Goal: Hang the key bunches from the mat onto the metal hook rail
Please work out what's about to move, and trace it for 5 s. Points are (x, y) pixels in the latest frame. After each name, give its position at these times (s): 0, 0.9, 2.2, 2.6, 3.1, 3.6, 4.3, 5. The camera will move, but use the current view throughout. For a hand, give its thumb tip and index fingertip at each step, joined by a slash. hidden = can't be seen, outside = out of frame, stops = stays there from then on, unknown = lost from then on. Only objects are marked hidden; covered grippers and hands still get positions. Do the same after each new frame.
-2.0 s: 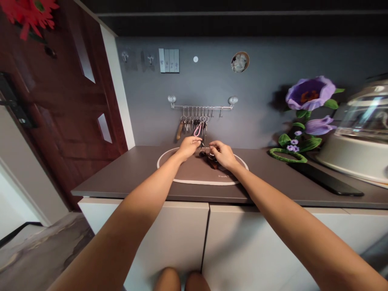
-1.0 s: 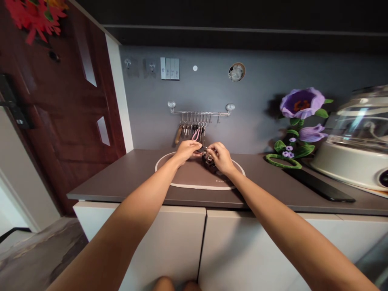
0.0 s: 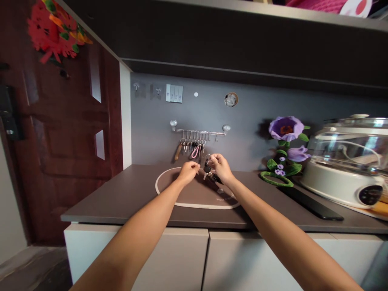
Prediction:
key bunch with dark brown strap: (207, 168) (207, 148) (207, 154) stops
left hand: (199, 166)/(201, 168) (198, 166)/(199, 170) (201, 169)/(202, 171) (203, 174)/(204, 173) (204, 179)/(209, 177) (205, 179)/(209, 180) (197, 164)/(200, 167) (196, 160)/(200, 163)
right hand: (211, 156)/(211, 159) (209, 136)/(210, 141) (208, 146)/(208, 145) (210, 154)/(210, 151) (217, 169)/(215, 168) (216, 172)/(212, 170) (214, 170)/(211, 168) (202, 174)/(203, 173)

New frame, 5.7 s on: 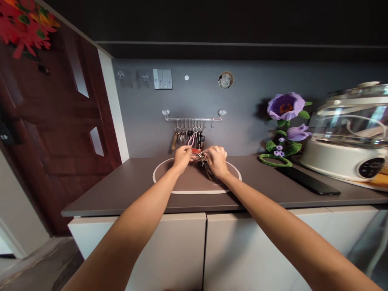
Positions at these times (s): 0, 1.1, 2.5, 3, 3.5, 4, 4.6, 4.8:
large key bunch with black fobs: (202, 160) (204, 157) (205, 138) (205, 139) (204, 141) stops
left hand: (192, 149)/(192, 147) (198, 150)/(198, 148) (198, 156)/(200, 158) (198, 157)/(199, 158) (197, 157)/(199, 157) (201, 159)/(202, 158) (203, 163)/(204, 161) (203, 164)/(204, 162)
right hand: (206, 153)/(204, 155) (209, 142)/(208, 146) (210, 124)/(208, 128) (209, 125)/(208, 130) (209, 127)/(208, 131) unknown

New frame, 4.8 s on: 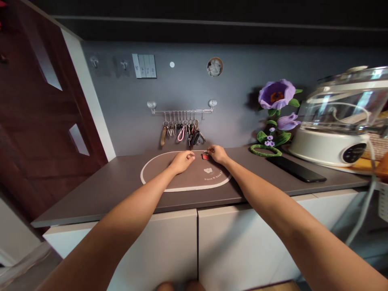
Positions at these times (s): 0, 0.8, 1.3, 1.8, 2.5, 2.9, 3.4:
key with red tag: (205, 156) (200, 158) (201, 154) (205, 149) (206, 125) (206, 123) (205, 126)
left hand: (194, 158)/(195, 156) (194, 158)/(195, 156) (191, 155)/(193, 154) (192, 155)/(194, 154) (192, 154)/(194, 154) (192, 154)/(194, 154) (192, 156)/(190, 148)
right hand: (208, 152)/(207, 151) (205, 155)/(205, 157) (204, 148)/(204, 150) (207, 141)/(207, 144) (208, 117)/(207, 119) (206, 116)/(205, 118) (209, 122)/(208, 121)

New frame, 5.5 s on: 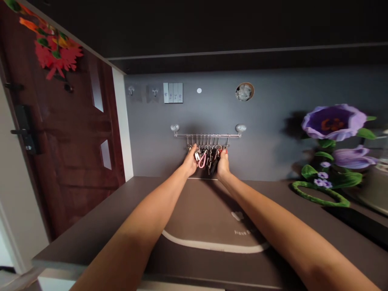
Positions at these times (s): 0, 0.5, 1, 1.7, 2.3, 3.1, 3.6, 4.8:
key bunch with dark brown strap: (210, 164) (207, 160) (205, 188) (195, 205) hidden hidden hidden hidden
large key bunch with black fobs: (215, 160) (214, 151) (212, 177) (231, 198) stops
key with red tag: (223, 151) (229, 143) hidden hidden hidden hidden hidden hidden
key bunch with pink loop: (202, 160) (202, 145) (196, 169) (198, 180) stops
small bunch of silver keys: (196, 155) hidden hidden (170, 199) stops
left hand: (196, 144)/(200, 148) (196, 137)/(204, 136) (196, 160)/(199, 160) (186, 182)/(189, 179) (165, 173)/(163, 204) (179, 170)/(177, 173) (169, 170)/(174, 170) (173, 174)/(176, 175)

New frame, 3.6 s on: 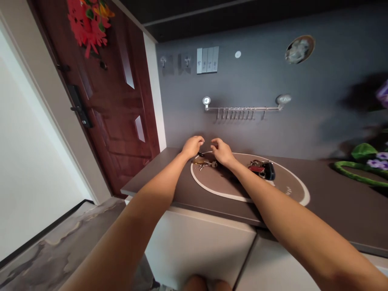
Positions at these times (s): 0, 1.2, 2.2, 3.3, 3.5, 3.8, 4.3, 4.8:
small black-headed key: (200, 154) (206, 150) (210, 145) (216, 124) (215, 123) (215, 126) stops
left hand: (201, 143)/(205, 143) (205, 147)/(208, 147) (207, 145)/(209, 144) (208, 150)/(208, 153) (208, 150)/(208, 153) (208, 150)/(208, 153) (206, 151)/(209, 153) (209, 155)/(210, 154)
right hand: (212, 146)/(211, 141) (209, 151)/(209, 148) (214, 143)/(214, 145) (221, 120)/(219, 119) (220, 119)/(219, 118) (219, 123)/(218, 121) (221, 127)/(219, 125) (219, 141)/(218, 140)

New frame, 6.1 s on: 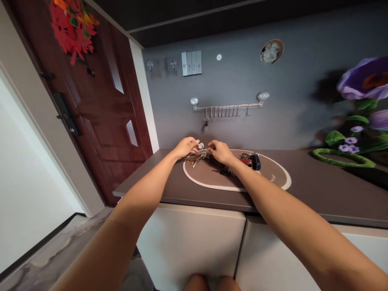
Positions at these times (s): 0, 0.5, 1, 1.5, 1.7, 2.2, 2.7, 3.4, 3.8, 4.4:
key bunch with tan leather strap: (198, 152) (200, 147) (201, 147) (207, 147) (209, 145) (211, 140) (210, 135) (210, 129) stops
left hand: (200, 141)/(197, 146) (199, 136)/(196, 141) (197, 134)/(196, 141) (204, 143)/(202, 147) (205, 144)/(203, 148) (201, 147)/(202, 150) (200, 148)/(202, 152) stops
right hand: (209, 149)/(207, 147) (203, 147)/(204, 149) (208, 142)/(208, 144) (213, 135)/(213, 138) (214, 134)/(215, 136) (216, 128)/(217, 131) unknown

